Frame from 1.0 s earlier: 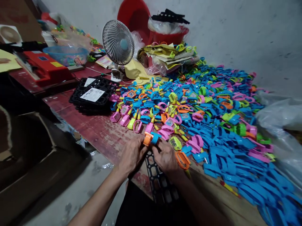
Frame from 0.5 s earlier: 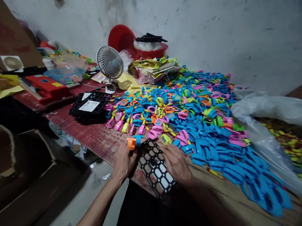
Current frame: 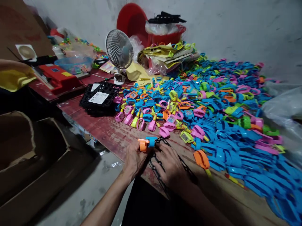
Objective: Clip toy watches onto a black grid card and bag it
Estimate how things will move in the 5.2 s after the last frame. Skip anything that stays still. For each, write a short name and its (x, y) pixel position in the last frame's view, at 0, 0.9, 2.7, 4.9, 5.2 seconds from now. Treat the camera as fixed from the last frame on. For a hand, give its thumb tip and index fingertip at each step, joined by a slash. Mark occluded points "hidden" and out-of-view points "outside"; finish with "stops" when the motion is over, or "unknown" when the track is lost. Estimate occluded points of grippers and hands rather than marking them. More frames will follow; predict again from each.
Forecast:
black grid card: (170, 167) (169, 149) (160, 173) (156, 177) (155, 178)
orange toy watch: (143, 146) (133, 135) (137, 140) (130, 143) (130, 145)
blue toy watch: (151, 142) (138, 131) (146, 138) (139, 140) (139, 143)
lime green toy watch: hidden hidden (159, 139) (146, 137) (147, 140)
left hand: (149, 145)/(149, 149) (145, 140)/(145, 141) (148, 144)/(146, 144) (145, 144)/(143, 143) (143, 144)/(140, 148)
right hand: (155, 158)/(152, 148) (145, 123)/(142, 128) (155, 142)/(152, 142) stops

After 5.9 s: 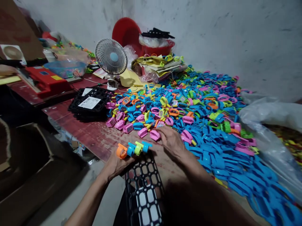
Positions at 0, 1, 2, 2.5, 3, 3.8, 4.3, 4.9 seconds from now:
black grid card: (144, 191) (147, 182) (145, 183) (144, 182) (149, 188) (150, 195) (166, 195) (174, 184)
orange toy watch: (122, 151) (119, 149) (122, 150) (121, 150) hidden hidden hidden (145, 150)
blue toy watch: (131, 149) (128, 145) (132, 147) (130, 148) hidden hidden hidden (151, 146)
lime green toy watch: (139, 148) (135, 143) (139, 144) (138, 145) hidden hidden hidden (157, 143)
blue toy watch: (146, 147) (142, 141) (146, 142) (145, 144) (143, 144) (139, 144) (153, 144) (162, 140)
pink toy watch: hidden hidden (163, 139) (153, 143) (150, 139) (144, 142) (159, 143) (168, 140)
right hand: (162, 136)/(156, 134) (151, 133)/(148, 133) (154, 143)/(155, 146) (152, 147)/(148, 148) (151, 145)/(147, 143) (151, 148)/(146, 143) (201, 183)/(192, 174) (184, 146)/(181, 146)

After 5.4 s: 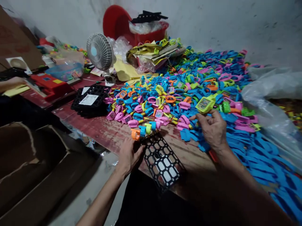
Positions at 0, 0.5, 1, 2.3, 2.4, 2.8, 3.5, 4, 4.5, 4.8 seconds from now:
black grid card: (161, 161) (162, 166) (160, 157) (156, 152) (154, 152) (155, 157) (154, 168) (149, 164) (157, 166) (155, 158)
orange toy watch: (135, 134) (138, 136) (136, 137) (125, 148) (125, 149) (128, 143) (130, 143) (130, 143) hidden hidden
blue toy watch: (143, 131) (144, 131) (143, 133) (134, 143) (134, 144) (137, 138) (138, 138) (138, 138) (139, 137) (139, 140)
lime green toy watch: (148, 128) (150, 129) (149, 130) (139, 139) (140, 140) (142, 135) stops
blue toy watch: (153, 126) (154, 126) (153, 127) (145, 134) (144, 135) (147, 131) stops
pink toy watch: (158, 124) (159, 123) (158, 124) (150, 130) (150, 131) (152, 128) (154, 128) stops
lime green toy watch: (205, 104) (155, 140) (144, 144) (131, 153) (130, 154) (133, 148) (136, 149) (135, 149) (136, 145) (134, 147)
blue toy watch: hidden hidden hidden hidden hidden hidden (155, 142) (156, 147) (146, 145) (142, 144)
left hand: (142, 145)/(141, 137) (139, 145)/(142, 143) (146, 153)/(135, 124) (138, 149)/(122, 130) (138, 150)/(122, 131) (141, 147)/(129, 127) (137, 139)/(139, 130) (136, 139)/(139, 131) (148, 147)/(145, 125) (144, 144)/(146, 127)
right hand: (194, 116)/(196, 115) (147, 148)/(147, 147) (144, 149)/(142, 152) (159, 113)/(156, 115) (150, 115)/(148, 117) (148, 123)/(147, 122) (146, 148)/(145, 149) (147, 150)/(147, 152) (148, 153)/(141, 152) (163, 131)/(157, 131)

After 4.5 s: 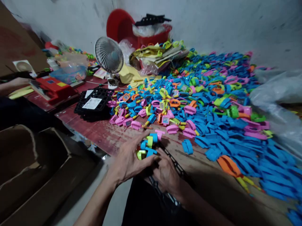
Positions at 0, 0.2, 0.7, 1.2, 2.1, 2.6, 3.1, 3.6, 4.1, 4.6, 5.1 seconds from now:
black grid card: (165, 179) (164, 173) (168, 165) (167, 176) (169, 182) (167, 187) (163, 184) (145, 157) (144, 159) (153, 167) (156, 169)
lime green toy watch: (150, 141) (149, 143) (148, 140) (144, 134) (152, 142) (151, 142) hidden hidden hidden hidden hidden
blue toy watch: (154, 137) (154, 139) (151, 135) (149, 131) (157, 139) (156, 139) (158, 141) (138, 128) (142, 132) hidden hidden
pink toy watch: (159, 134) (159, 135) (156, 131) (154, 129) (163, 137) (162, 137) (163, 138) (142, 125) (147, 128) stops
blue toy watch: (151, 153) (147, 153) (149, 150) (138, 140) (147, 150) (146, 152) hidden hidden hidden hidden hidden
blue toy watch: hidden hidden hidden (169, 117) (175, 153) (158, 151) (158, 151) (139, 136) (142, 139) (140, 135) (141, 137)
lime green toy watch: hidden hidden hidden hidden hidden hidden hidden hidden hidden (169, 120) (154, 134)
left hand: (154, 157)/(150, 132) (150, 153)/(152, 135) (155, 146)/(146, 133) (148, 140)/(144, 133) (155, 145)/(154, 135) (154, 149)/(154, 134) (166, 149)/(158, 138) (141, 134)/(139, 130) (142, 136)/(141, 133) (148, 136)/(142, 122) (145, 135)/(144, 121)
right hand: (153, 162)/(145, 161) (168, 138)/(162, 138) (147, 119)/(152, 126) (167, 125)/(172, 131) (166, 156)/(165, 157) (162, 156)/(158, 161) (161, 159)/(155, 158) (163, 115)/(159, 115) (149, 106)/(147, 107) (163, 128)/(164, 128) (151, 143)/(151, 146)

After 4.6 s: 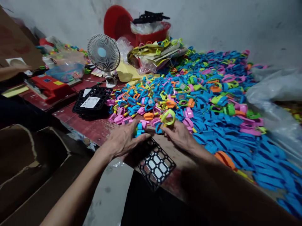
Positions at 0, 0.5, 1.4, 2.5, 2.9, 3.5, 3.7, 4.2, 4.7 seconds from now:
lime green toy watch: (168, 117) (153, 131) (152, 135) (145, 131) (146, 130) (147, 129) hidden hidden hidden
blue toy watch: hidden hidden hidden hidden hidden (162, 119) (161, 128) (160, 128) (152, 128)
left hand: (147, 133)/(142, 119) (144, 132)/(143, 119) (145, 139)/(142, 119) (149, 126)/(148, 120) unknown
right hand: (162, 125)/(163, 125) (151, 139)/(150, 142) (152, 140)/(150, 143) (150, 142)/(146, 138) (168, 121)/(163, 121) (167, 125)/(166, 127) (160, 135)/(159, 138) (154, 133)/(153, 136) (155, 138)/(148, 138)

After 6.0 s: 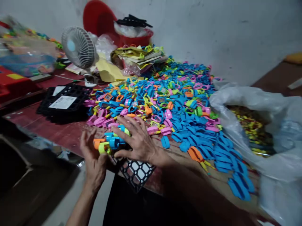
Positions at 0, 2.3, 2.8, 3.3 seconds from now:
black grid card: (134, 168) (143, 162) (138, 157) (137, 157)
orange toy watch: (99, 144) (116, 140) (106, 138) (105, 137)
blue toy watch: (108, 137) (124, 134) (115, 132) (114, 131)
lime green toy watch: hidden (131, 130) (118, 128) (118, 129)
blue toy watch: hidden (136, 126) (122, 125) (122, 125)
pink toy watch: hidden (141, 122) (129, 121) (129, 121)
lime green toy watch: (104, 148) (122, 145) (111, 143) (111, 143)
blue toy watch: (114, 143) (130, 140) (116, 139) (116, 139)
blue toy watch: hidden (137, 135) (124, 134) (123, 134)
lime green toy watch: hidden (142, 131) (129, 130) (129, 130)
blue toy watch: hidden (146, 126) (135, 125) (135, 126)
left hand: (110, 149)/(93, 131) (133, 157)/(126, 152) (127, 155)/(120, 150) (125, 157)/(120, 152)

